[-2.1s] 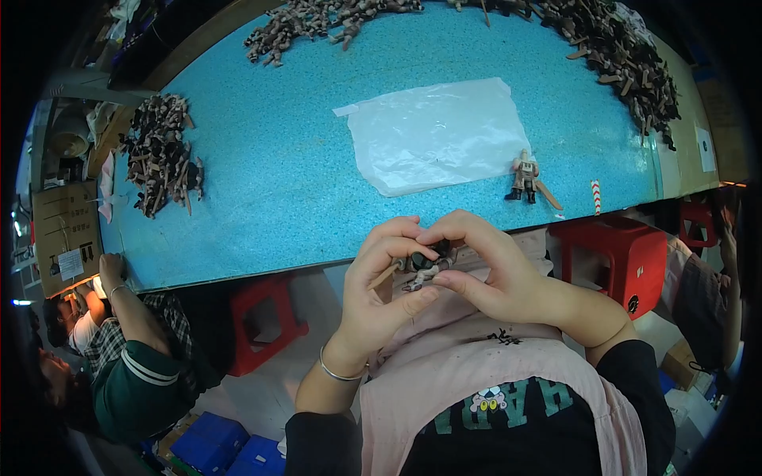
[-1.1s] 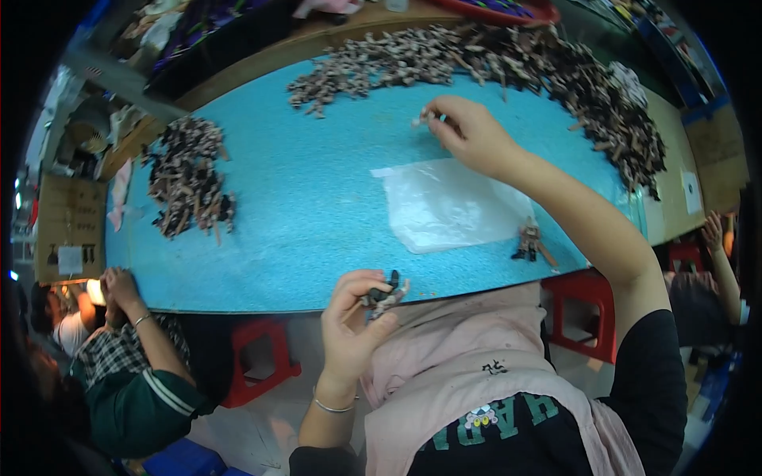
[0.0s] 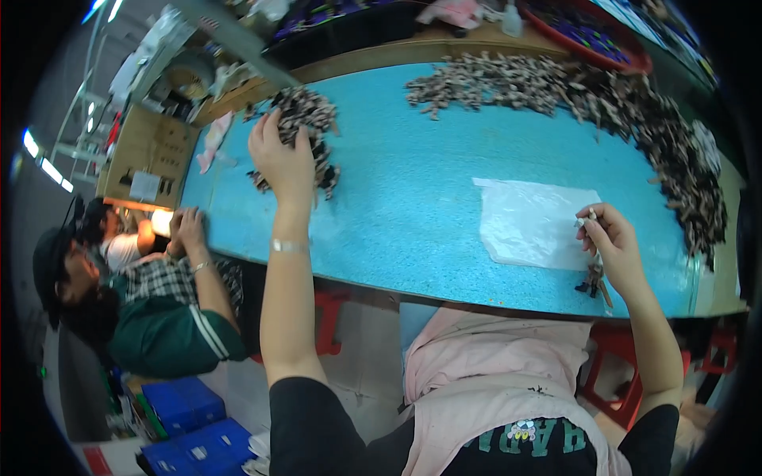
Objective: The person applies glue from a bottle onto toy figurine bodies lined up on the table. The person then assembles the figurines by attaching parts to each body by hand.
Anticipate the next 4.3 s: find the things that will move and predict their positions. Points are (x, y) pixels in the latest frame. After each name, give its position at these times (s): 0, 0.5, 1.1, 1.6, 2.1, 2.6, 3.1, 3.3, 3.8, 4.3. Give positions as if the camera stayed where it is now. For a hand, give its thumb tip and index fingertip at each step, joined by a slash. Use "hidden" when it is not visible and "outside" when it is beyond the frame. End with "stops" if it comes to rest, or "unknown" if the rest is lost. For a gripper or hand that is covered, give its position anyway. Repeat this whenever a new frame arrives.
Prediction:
small grey figurine part: (586, 223) (620, 247) (543, 312) (542, 313) (540, 312) (526, 297) (531, 335) (527, 332) (529, 323) (532, 336)
toy figurine with sword: (593, 278) (599, 273) (562, 301) (562, 301) (563, 302) (554, 292) (553, 326) (548, 327) (554, 317) (556, 319)
left hand: (307, 135)/(287, 120) (569, 297)/(597, 251) (535, 329)/(542, 277) (538, 330)/(543, 281) (531, 309)/(537, 293) (518, 307)/(517, 290) (530, 331)/(529, 319) (531, 338)/(531, 322) (534, 337)/(523, 294) (535, 362)/(540, 323)
right hand: (585, 220)/(576, 219) (629, 241)/(609, 234) (556, 327)/(552, 304) (552, 327)/(547, 306) (549, 324)/(546, 308) (573, 305)/(565, 295) (549, 327)/(543, 342) (544, 332)/(542, 341) (535, 345)/(544, 321) (537, 345)/(543, 308)

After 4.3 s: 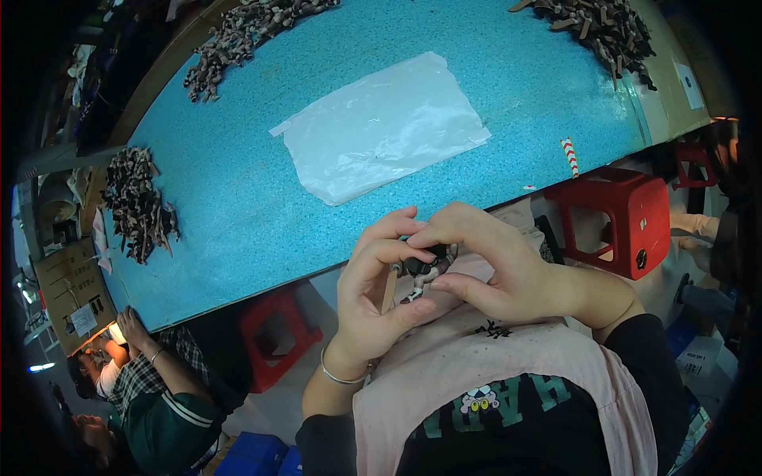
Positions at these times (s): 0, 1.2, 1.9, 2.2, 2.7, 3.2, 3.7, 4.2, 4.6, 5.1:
small grey figurine part: (421, 281) (383, 239) (310, 234) hidden hidden hidden hidden hidden hidden hidden
toy figurine with sword: (426, 259) (394, 244) (294, 227) (125, 212) hidden hidden hidden hidden hidden hidden
toy figurine body with sword: hidden hidden hidden hidden hidden hidden (561, 94) (508, 88) (489, 125) (457, 184)
toy figurine body with sword: hidden hidden hidden hidden hidden hidden hidden (538, 125) (538, 110) (556, 108)
left hand: (440, 313)/(428, 257) (310, 241)/(373, 213) (337, 248)/(287, 222) (136, 191)/(118, 185) (335, 230)/(323, 198) (327, 229)/(329, 211) (327, 229)/(332, 213) (327, 237)/(333, 221) (514, 119)/(513, 69) (443, 203)/(451, 145)
right hand: (440, 285)/(414, 242) (421, 271)/(420, 235) (442, 196)/(434, 195) (429, 211)/(411, 209) (511, 137)/(506, 116) (582, 53)/(606, 34) (547, 114)/(571, 73) (522, 148)/(539, 83) (556, 150)/(543, 118) (576, 111)/(554, 92)

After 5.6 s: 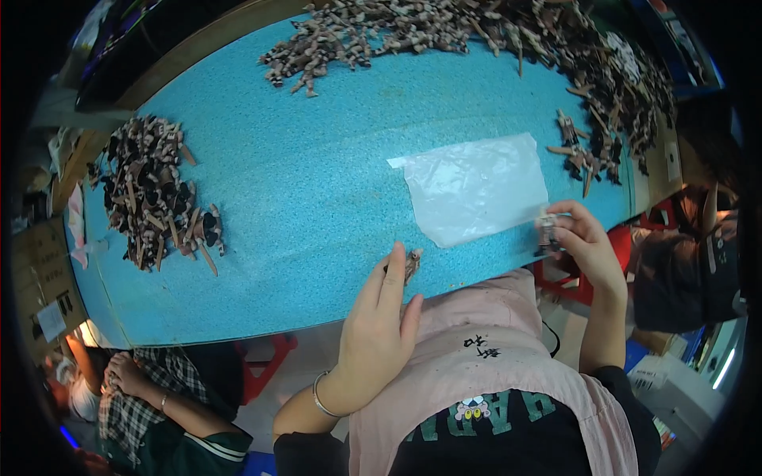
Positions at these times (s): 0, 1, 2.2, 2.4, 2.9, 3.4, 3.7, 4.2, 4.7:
toy figurine body with sword: (408, 264) (426, 273) (442, 253) stops
toy figurine body with sword: (549, 233) (505, 244) (466, 242) stops
toy figurine body with sword: (568, 129) (568, 129) (558, 124) (507, 132) (397, 266) stops
toy figurine body with sword: (574, 158) (574, 158) (566, 167) (570, 177) (520, 232) (519, 233) (525, 236) stops
toy figurine body with sword: (592, 165) (592, 165) (592, 165) (592, 165) (592, 165) (592, 165) (588, 164) (575, 215) (561, 228)
left hand: (414, 297)/(397, 244) (421, 292)/(438, 258) (545, 131)/(549, 112) (503, 153)/(515, 115) (384, 295)/(406, 264) (392, 294)/(406, 263) (406, 285)/(414, 258) (501, 264)/(523, 211) (500, 262)/(520, 214)
right hand: (555, 230)/(548, 211) (508, 276)/(504, 233) (562, 181)/(566, 155) (568, 191)/(574, 170) (524, 257)/(537, 240) (521, 254)/(529, 240) (578, 183)/(584, 166) (576, 212)/(566, 196) (566, 201)/(570, 187)

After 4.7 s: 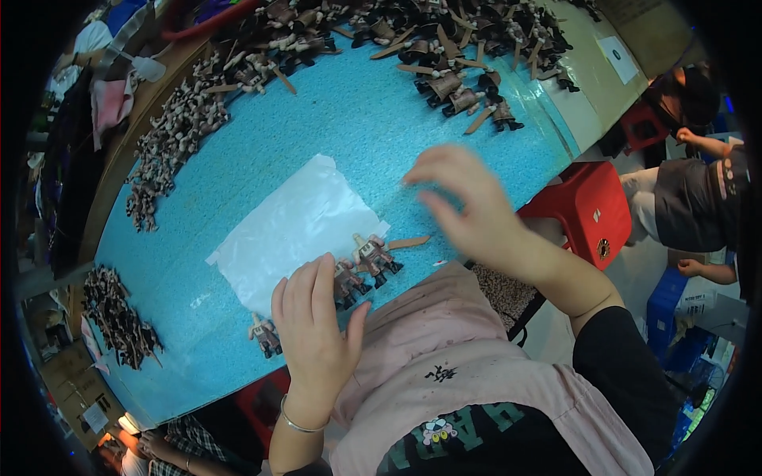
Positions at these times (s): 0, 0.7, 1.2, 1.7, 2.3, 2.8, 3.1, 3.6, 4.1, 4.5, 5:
toy figurine body with sword: (345, 283) hidden hidden hidden (330, 281) (297, 302) stops
toy figurine body with sword: (374, 258) (374, 258) (374, 258) (374, 258) (352, 274) (340, 281) stops
toy figurine body with sword: (501, 113) (486, 160) (443, 211) (412, 226) (378, 260) (368, 262) stops
white glue bottle: (148, 68) (148, 68) (148, 68) (148, 68) (148, 68) (148, 68) (164, 51) (174, 172) (276, 311) (264, 353) (258, 356)
right hand: (428, 198)/(418, 179) (494, 185)/(487, 165) (453, 243)/(455, 201) (439, 260)/(444, 230) (386, 292)/(343, 257) (274, 172)/(245, 137) (171, 60)/(184, 31) (186, 158)/(202, 144) (304, 289)/(315, 256) (291, 338)/(286, 323) (282, 343)/(275, 332)

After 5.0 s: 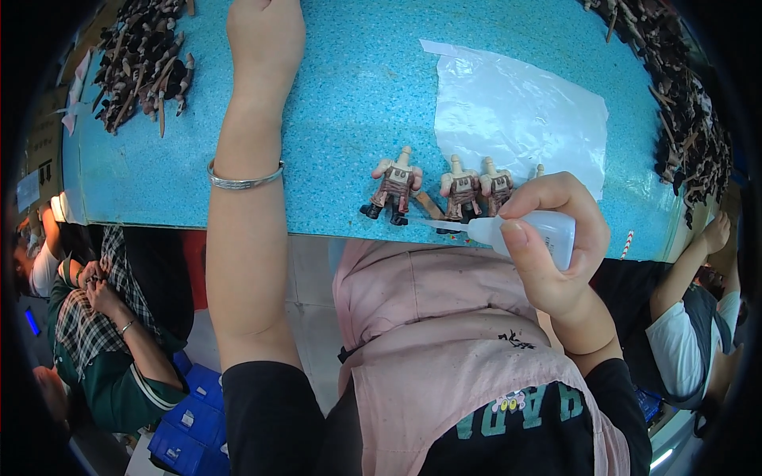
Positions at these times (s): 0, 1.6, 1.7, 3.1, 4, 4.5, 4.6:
white glue bottle: (531, 237) (595, 253) (595, 253) (629, 261) (620, 260) (643, 273) (641, 272)
right hand: (492, 229)/(506, 211) (561, 242)/(572, 232) (560, 242)/(571, 233) (597, 251)/(607, 241) (587, 248)/(597, 242) (615, 262)/(622, 254) (615, 262)/(622, 253)

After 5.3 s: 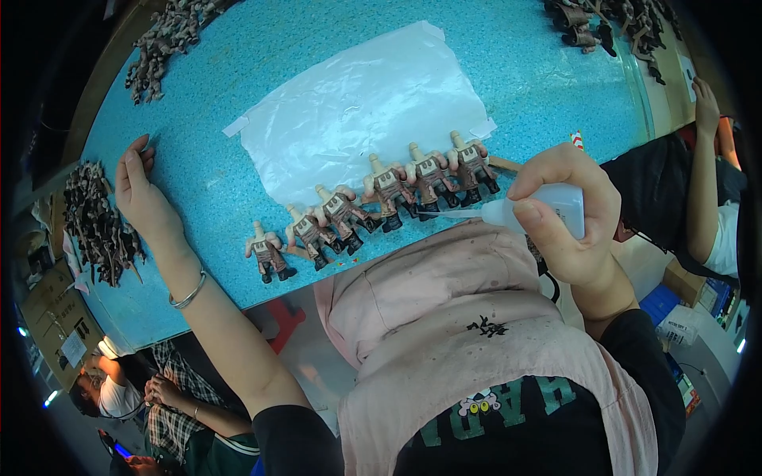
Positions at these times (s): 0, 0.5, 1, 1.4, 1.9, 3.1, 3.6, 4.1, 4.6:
white glue bottle: (543, 213) (587, 211) (577, 208) (578, 209) (616, 201) (614, 198) outside hidden hidden
left hand: (128, 151)/(145, 136) (127, 153)/(144, 137) (126, 155)/(143, 138) (127, 154)/(144, 139) (128, 153)/(144, 140) (126, 152)/(143, 140) (158, 146)/(169, 141) (167, 126)/(180, 124) (167, 124)/(178, 121)
right hand: (514, 218)/(514, 195) (562, 200)/(567, 189) (553, 197)/(556, 188) (550, 204)/(553, 193) (597, 190)/(599, 181) (595, 194)/(600, 179) outside unknown

